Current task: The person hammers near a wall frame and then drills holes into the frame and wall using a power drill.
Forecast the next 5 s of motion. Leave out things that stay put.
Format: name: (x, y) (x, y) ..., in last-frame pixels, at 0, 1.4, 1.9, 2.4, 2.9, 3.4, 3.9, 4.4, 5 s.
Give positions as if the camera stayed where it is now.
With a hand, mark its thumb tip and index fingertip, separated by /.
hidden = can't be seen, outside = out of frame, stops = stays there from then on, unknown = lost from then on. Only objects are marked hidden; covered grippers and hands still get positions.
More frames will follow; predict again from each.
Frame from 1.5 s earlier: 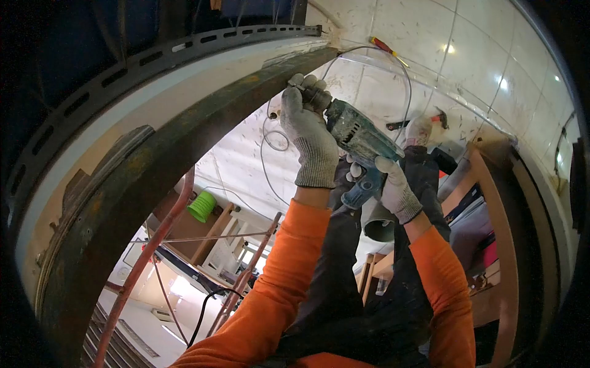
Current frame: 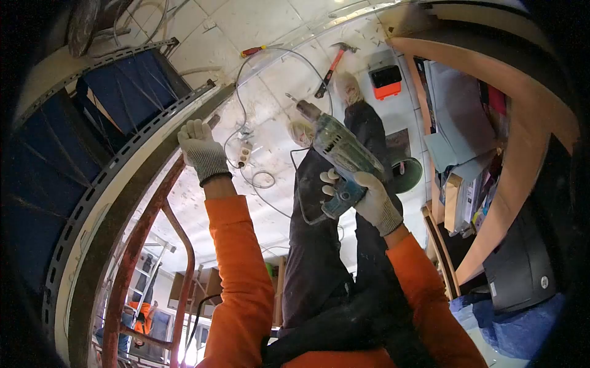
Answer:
teal corded power drill: (343, 153) (364, 159) (343, 168) (342, 165) (341, 161) (348, 169) (380, 209) (350, 269) (388, 304)
long dark screw: hidden hidden hidden hidden hidden hidden (408, 140) (315, 286) outside
left hand: (178, 129)/(186, 127) (384, 102)/(364, 87) (328, 130)/(341, 140) (328, 130)/(341, 139) (326, 128)/(337, 136) (332, 138)/(342, 143) (388, 185)/(385, 188) (376, 261)/(355, 240) (416, 310)/(397, 273)
right hand: (357, 173)/(335, 160) (367, 171)/(358, 163) (378, 173)/(377, 158) (392, 173)/(392, 173) (390, 175)/(391, 171) (401, 187)/(403, 189) (403, 159)/(399, 149) (331, 322)/(305, 260) outside/(264, 344)

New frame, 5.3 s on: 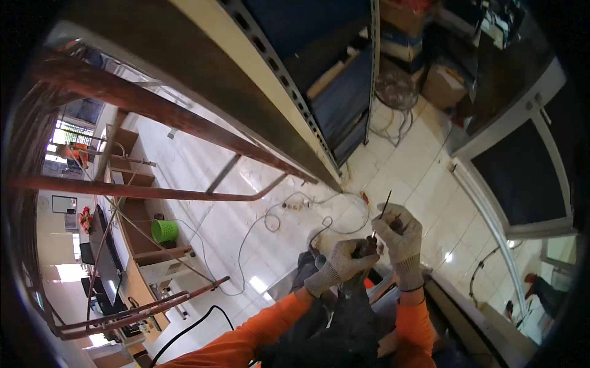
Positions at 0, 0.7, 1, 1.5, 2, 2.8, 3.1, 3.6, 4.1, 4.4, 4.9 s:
teal corded power drill: (358, 265) (331, 329) (346, 343) (393, 339) (406, 319) (406, 325) (408, 326) (420, 311) (418, 304) (421, 281) (422, 281)
long dark screw: (385, 204) (294, 246) (290, 254) (282, 173) (289, 160) (260, 158) (265, 162) (279, 140) (294, 136) (291, 143) (278, 135)
left hand: (376, 257)/(369, 255) (347, 310)/(351, 299) (356, 316)/(365, 304) (374, 285)/(397, 288) (378, 274)/(404, 282) (367, 253)/(397, 263) (364, 254)/(397, 265) (371, 232)/(407, 249) (366, 228)/(406, 251) (361, 218)/(409, 241) (351, 200)/(407, 222)
right hand: (378, 221)/(380, 213) (301, 291)/(301, 249) (329, 314)/(329, 255) (451, 367)/(417, 312) (376, 347)/(387, 322) outside/(391, 322) (378, 364)/(389, 322) (399, 355)/(408, 313) (388, 338)/(402, 305) (404, 303)/(411, 283) (401, 312)/(422, 267)

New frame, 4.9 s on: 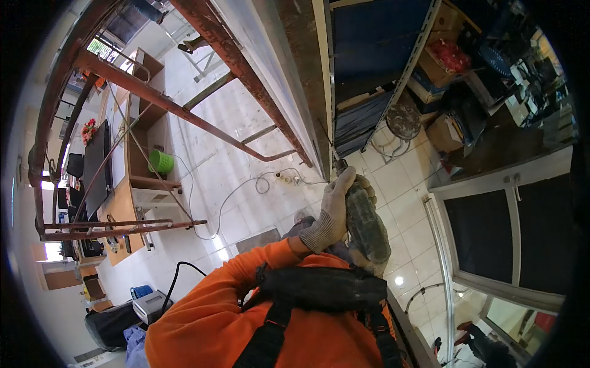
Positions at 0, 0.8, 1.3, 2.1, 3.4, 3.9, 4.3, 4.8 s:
teal corded power drill: (365, 219) (362, 215) (362, 210) (360, 204) (359, 201) (359, 196) stops
long dark screw: (325, 132) (324, 130) (323, 130) (323, 131) (335, 128) (337, 128) hidden hidden
left hand: (347, 166)/(364, 183) (345, 162)/(361, 179) (344, 158)/(360, 176) (345, 151)/(358, 168) (339, 144)/(352, 163) (335, 137)/(350, 160) stops
right hand: (351, 242)/(367, 222) (348, 241)/(368, 218) (347, 238)/(368, 213) (344, 236)/(367, 205) (349, 228)/(374, 203) (351, 227)/(378, 204) stops

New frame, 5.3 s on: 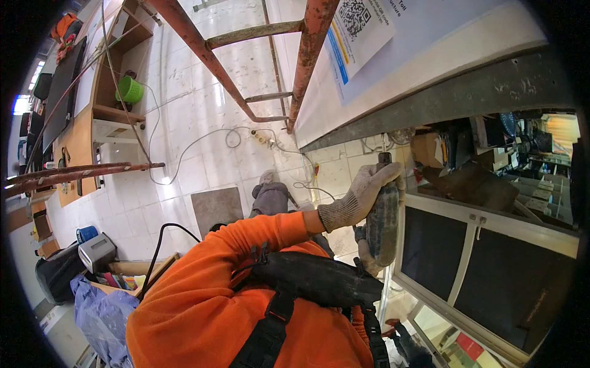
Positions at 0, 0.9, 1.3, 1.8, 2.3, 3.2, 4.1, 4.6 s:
teal corded power drill: (383, 216) (383, 214) (382, 213) (382, 213) (376, 220) (303, 254) (278, 218) (256, 207)
left hand: (395, 163)/(399, 189) (395, 161)/(399, 187) (394, 161)/(399, 185) (394, 159)/(397, 181) (347, 130)/(362, 147) (350, 130)/(368, 131) (289, 203)/(285, 212) (267, 195)/(260, 205)
right hand: (355, 239)/(385, 221) (355, 240)/(387, 216) (355, 239)/(388, 215) (355, 234)/(385, 217) (356, 246)/(373, 227) (288, 263)/(301, 260) (269, 234)/(280, 228) (219, 235)/(218, 235)

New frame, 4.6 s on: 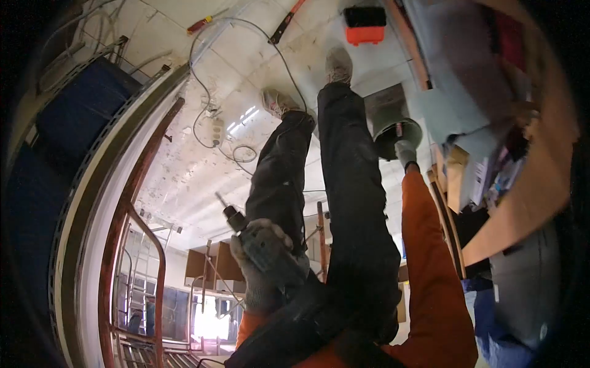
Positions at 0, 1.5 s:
teal corded power drill: (269, 253) outside
left hand: (228, 237)/(266, 223) outside

